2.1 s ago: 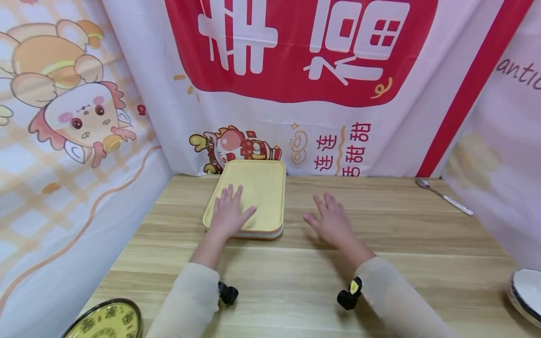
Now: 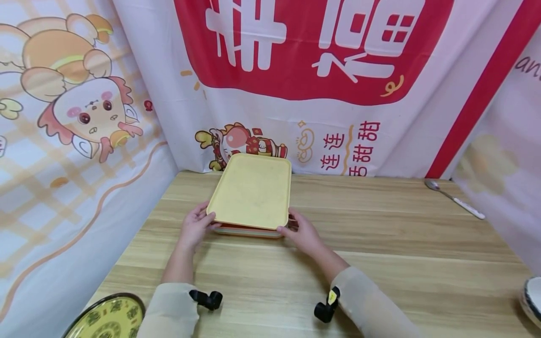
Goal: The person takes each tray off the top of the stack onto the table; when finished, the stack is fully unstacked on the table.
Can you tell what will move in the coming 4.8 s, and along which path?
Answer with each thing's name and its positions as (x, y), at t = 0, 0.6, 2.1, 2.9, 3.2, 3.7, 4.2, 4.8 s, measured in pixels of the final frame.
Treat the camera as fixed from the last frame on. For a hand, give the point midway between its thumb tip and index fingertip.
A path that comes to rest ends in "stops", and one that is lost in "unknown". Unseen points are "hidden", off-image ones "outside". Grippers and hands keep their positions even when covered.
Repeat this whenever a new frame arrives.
yellow tray: (253, 188) (237, 177) (174, 191) (176, 201) (177, 204) stops
left hand: (209, 207) (189, 200) (122, 206) (122, 223) (123, 228) (123, 229) (135, 208) (188, 194)

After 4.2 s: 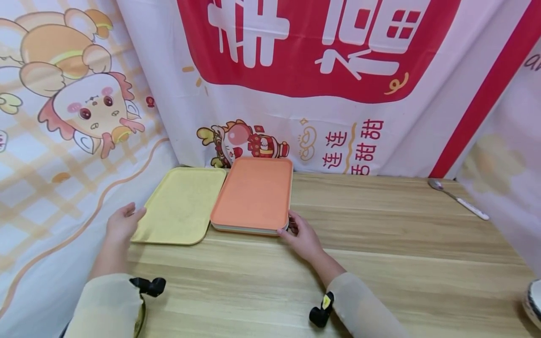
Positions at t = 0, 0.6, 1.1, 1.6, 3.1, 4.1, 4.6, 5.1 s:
orange tray: (255, 192) (255, 192) (255, 192) (255, 191) (252, 187) (260, 180) (284, 170) (314, 174)
left hand: (136, 204) (189, 192) (211, 206) (211, 213) (210, 217) (212, 220) (213, 221) unknown
right hand: (279, 219) (279, 219) (279, 220) (279, 219) (276, 207) (291, 201) (316, 196) (346, 201)

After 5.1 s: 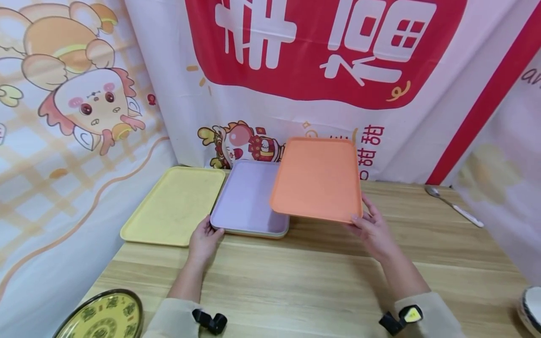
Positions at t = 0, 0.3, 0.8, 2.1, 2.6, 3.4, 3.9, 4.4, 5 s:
orange tray: (318, 177) (331, 182) (337, 195) (327, 203) stops
right hand: (349, 204) (363, 210) (370, 219) (358, 226) (356, 230) (352, 209) (319, 210) (291, 214) (281, 219)

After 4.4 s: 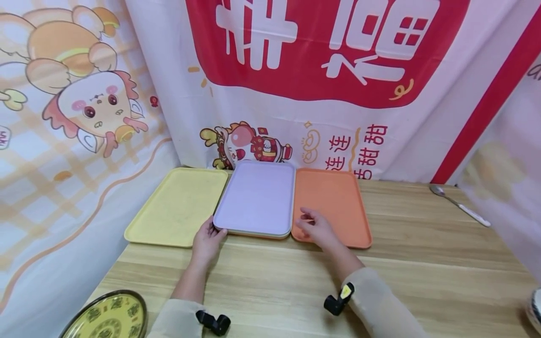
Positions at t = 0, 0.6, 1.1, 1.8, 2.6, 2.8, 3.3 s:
purple tray: (258, 196) (258, 196) (257, 195) (257, 193) (275, 182) (286, 180) (315, 178)
right hand: (294, 215) (284, 219) (283, 216) (283, 211) (305, 204) (317, 202) (347, 202)

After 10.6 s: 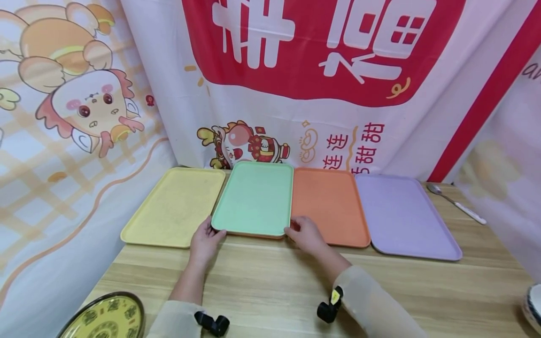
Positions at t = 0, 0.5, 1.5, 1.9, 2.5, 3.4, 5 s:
green tray: (255, 196) (255, 191) (269, 187) (288, 184) (324, 189) (337, 207) (329, 276)
right hand: (283, 224) (281, 213) (296, 209) (317, 210) (362, 210) (387, 215) (369, 232)

